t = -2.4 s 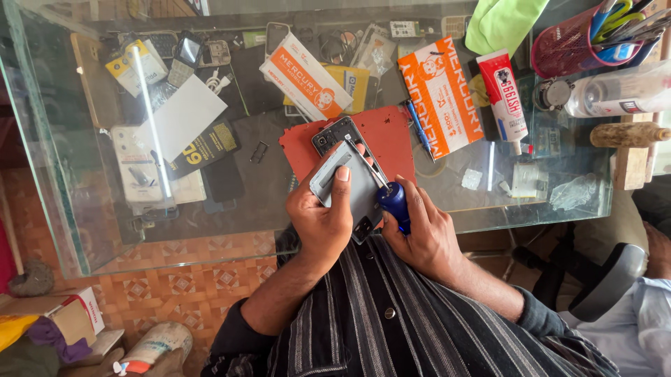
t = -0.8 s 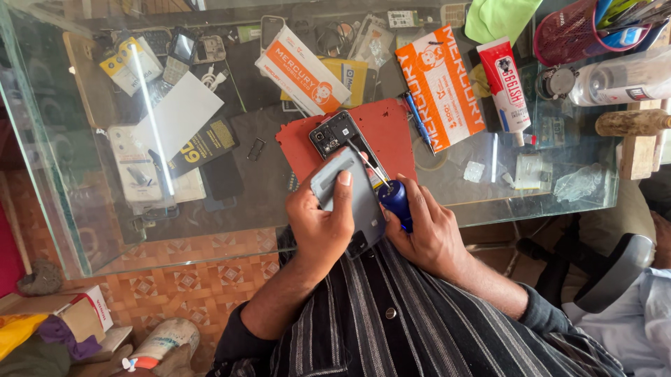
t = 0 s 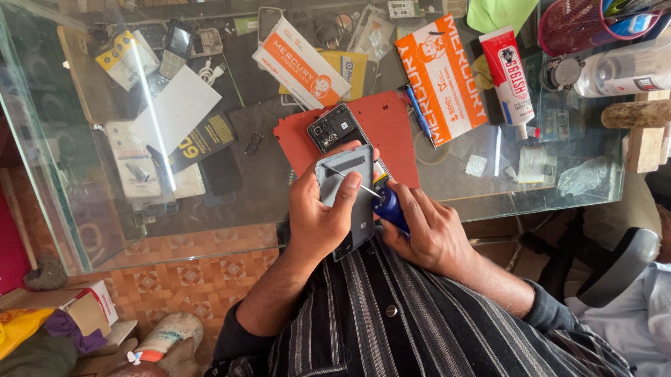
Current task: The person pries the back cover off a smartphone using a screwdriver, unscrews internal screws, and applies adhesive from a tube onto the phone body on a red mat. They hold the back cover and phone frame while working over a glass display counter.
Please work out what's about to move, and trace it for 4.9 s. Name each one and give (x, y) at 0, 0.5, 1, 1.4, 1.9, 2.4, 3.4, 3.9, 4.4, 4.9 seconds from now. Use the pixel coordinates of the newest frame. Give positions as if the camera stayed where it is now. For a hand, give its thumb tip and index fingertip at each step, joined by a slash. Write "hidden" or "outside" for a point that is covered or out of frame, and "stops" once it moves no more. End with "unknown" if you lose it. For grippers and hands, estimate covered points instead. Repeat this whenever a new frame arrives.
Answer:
gray-blue phone back cover: (348, 201) (347, 199) (350, 198) (332, 229) (336, 238) (335, 238) (304, 152) (287, 155) stops
blue electric screwdriver: (390, 207) (393, 206) (394, 205) (414, 196) (421, 200) (420, 202) (392, 180) (407, 218) (405, 220) (403, 222)
left hand: (356, 172)/(357, 147) (355, 168)/(356, 152) (358, 170)/(353, 150) (359, 198)/(369, 177) (361, 206)/(375, 199) (364, 211)/(376, 208) (342, 161)/(332, 133) (319, 163)/(308, 138) (320, 167)/(321, 152) (320, 171)/(322, 156)
right hand: (390, 220)/(397, 178) (390, 220)/(401, 177) (392, 218)/(403, 176) (417, 209)/(424, 165) (424, 217)/(425, 172) (426, 218)/(427, 173) (385, 194)/(389, 165) (408, 232)/(411, 190) (407, 235)/(408, 192) (406, 236)/(408, 195)

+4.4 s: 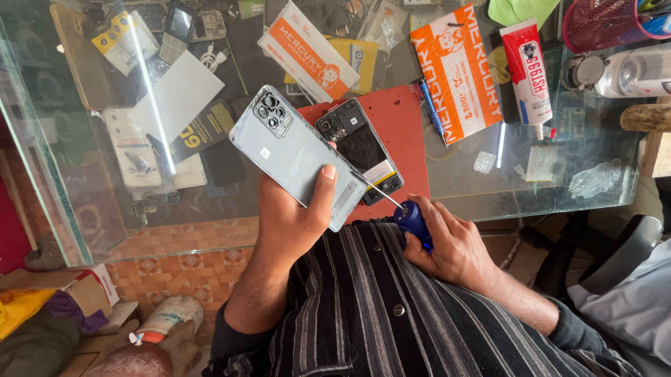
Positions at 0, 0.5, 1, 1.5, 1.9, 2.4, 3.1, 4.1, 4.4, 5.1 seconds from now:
gray-blue phone back cover: (298, 157) (301, 157) (302, 159) (309, 161) (324, 167) (338, 173) (348, 181) (344, 179) stops
left hand: (329, 168)/(330, 152) (330, 172)/(332, 156) (332, 174)/(334, 158) (337, 176)/(339, 159) (349, 183)/(351, 166) (364, 188)/(364, 174) (375, 192)/(376, 171) (370, 191)/(368, 181) (368, 190)/(368, 173) (369, 195)/(370, 174)

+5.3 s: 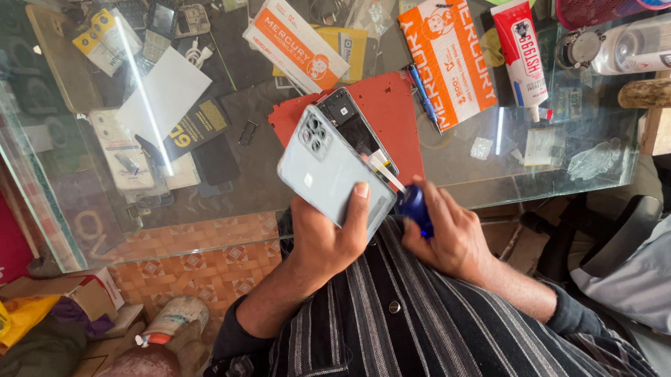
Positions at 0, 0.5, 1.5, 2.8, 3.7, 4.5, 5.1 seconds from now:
gray-blue phone back cover: (334, 172) (340, 174) (338, 173) (343, 218) (346, 222) stops
blue electric screwdriver: (414, 206) (412, 208) (428, 199) (452, 186) (451, 186) (453, 181) (456, 178)
left hand: (364, 188)/(364, 165) (365, 186)/(366, 162) (370, 191)/(373, 175) (357, 174)/(370, 158) (364, 182)/(377, 166) (368, 180)/(379, 168) (371, 187)/(385, 178)
right hand: (410, 220)/(420, 174) (408, 223)/(416, 178) (418, 211)/(428, 167) (454, 197)/(451, 153) (458, 195)/(453, 156) (456, 194)/(455, 153) (465, 185)/(457, 148)

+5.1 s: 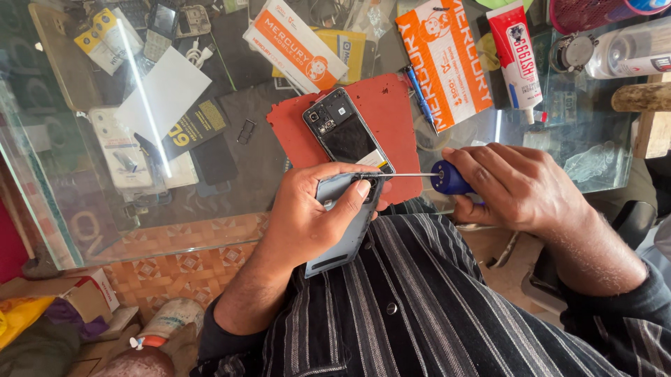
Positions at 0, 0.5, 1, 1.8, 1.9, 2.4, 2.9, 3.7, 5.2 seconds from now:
gray-blue phone back cover: (343, 224) (342, 225) (340, 224) (312, 209) (306, 204) (322, 199) (339, 201) (348, 205) (339, 179)
blue electric screwdriver: (450, 178) (446, 178) (439, 174) (459, 138) (460, 144) (441, 165) (432, 177) (442, 188) (433, 193)
left hand: (365, 185)/(379, 177) (365, 186)/(378, 176) (365, 185)/(377, 173) (353, 123)/(365, 109) (349, 117)/(360, 96) (341, 100)/(351, 70) (341, 100)/(348, 66) (358, 104)/(365, 71) (324, 112)/(315, 61)
right hand: (458, 185)/(450, 148) (458, 185)/(448, 147) (454, 182)/(442, 143) (455, 138)/(458, 86) (454, 139)/(457, 87) (430, 140)/(432, 90) (414, 147)/(422, 96) (420, 139)/(435, 87) (415, 176)/(425, 131)

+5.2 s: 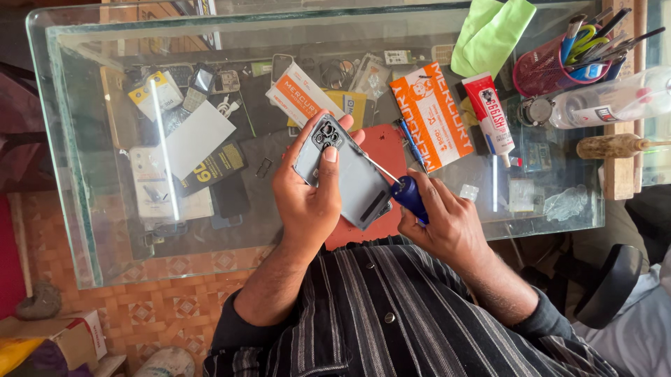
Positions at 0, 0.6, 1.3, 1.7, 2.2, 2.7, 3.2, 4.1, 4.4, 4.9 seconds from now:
gray-blue phone back cover: (345, 173) (348, 175) (303, 185) (276, 206) (265, 200) stops
blue electric screwdriver: (409, 197) (401, 196) (482, 165) (529, 159) stops
opened black phone body: (382, 208) (382, 208) (382, 208) (382, 208) (353, 185) (379, 168) (374, 171) stops
red and white adhesive tube: (490, 115) (490, 115) (490, 115) (490, 115) (529, 87) (496, 159) (364, 156) (336, 130) (332, 133) (332, 138)
light green cloth: (491, 38) (491, 38) (491, 38) (491, 38) (491, 38) (491, 38) (491, 38) (340, 203) (349, 210) (344, 218)
left hand: (331, 149)/(325, 112) (339, 152)/(331, 115) (284, 151)/(277, 144) (279, 175)/(263, 158) (337, 212)/(337, 153) (390, 197)/(380, 146) (335, 201)/(326, 168) (317, 173)/(316, 155) stops
right hand: (407, 207)/(413, 169) (398, 208)/(407, 170) (475, 173)/(496, 147) (498, 134)/(517, 112) (536, 115)/(546, 87) (501, 163)/(505, 140) (461, 96)/(450, 102) (351, 211)/(341, 194) stops

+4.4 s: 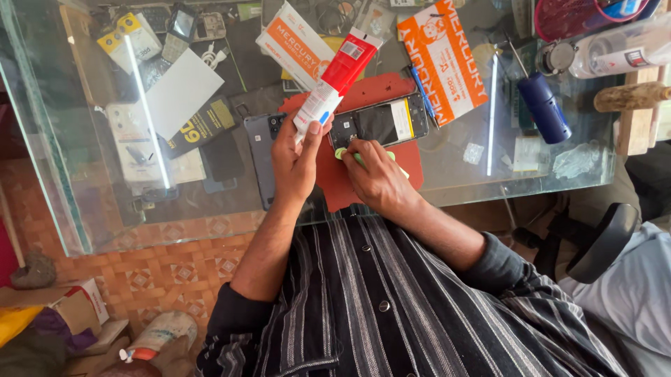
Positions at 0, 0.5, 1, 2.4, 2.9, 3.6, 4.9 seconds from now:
red and white adhesive tube: (335, 82) (335, 86) (336, 84) (337, 81) (337, 80) (336, 81) (404, 191)
light green cloth: (362, 157) (357, 160) (365, 153) (360, 151) (354, 154) (359, 145) (519, 128)
left hand: (315, 123)/(317, 106) (315, 123)/(318, 105) (315, 124)/(318, 105) (315, 119)/(318, 101) (314, 119)/(317, 103) (312, 121)/(315, 105) (342, 192)/(332, 192)
right hand: (354, 171)/(345, 152) (352, 169)/(342, 152) (362, 163)/(354, 150) (345, 161)/(341, 144) (353, 168)/(347, 151) (357, 164)/(352, 147) (418, 206)/(403, 176)

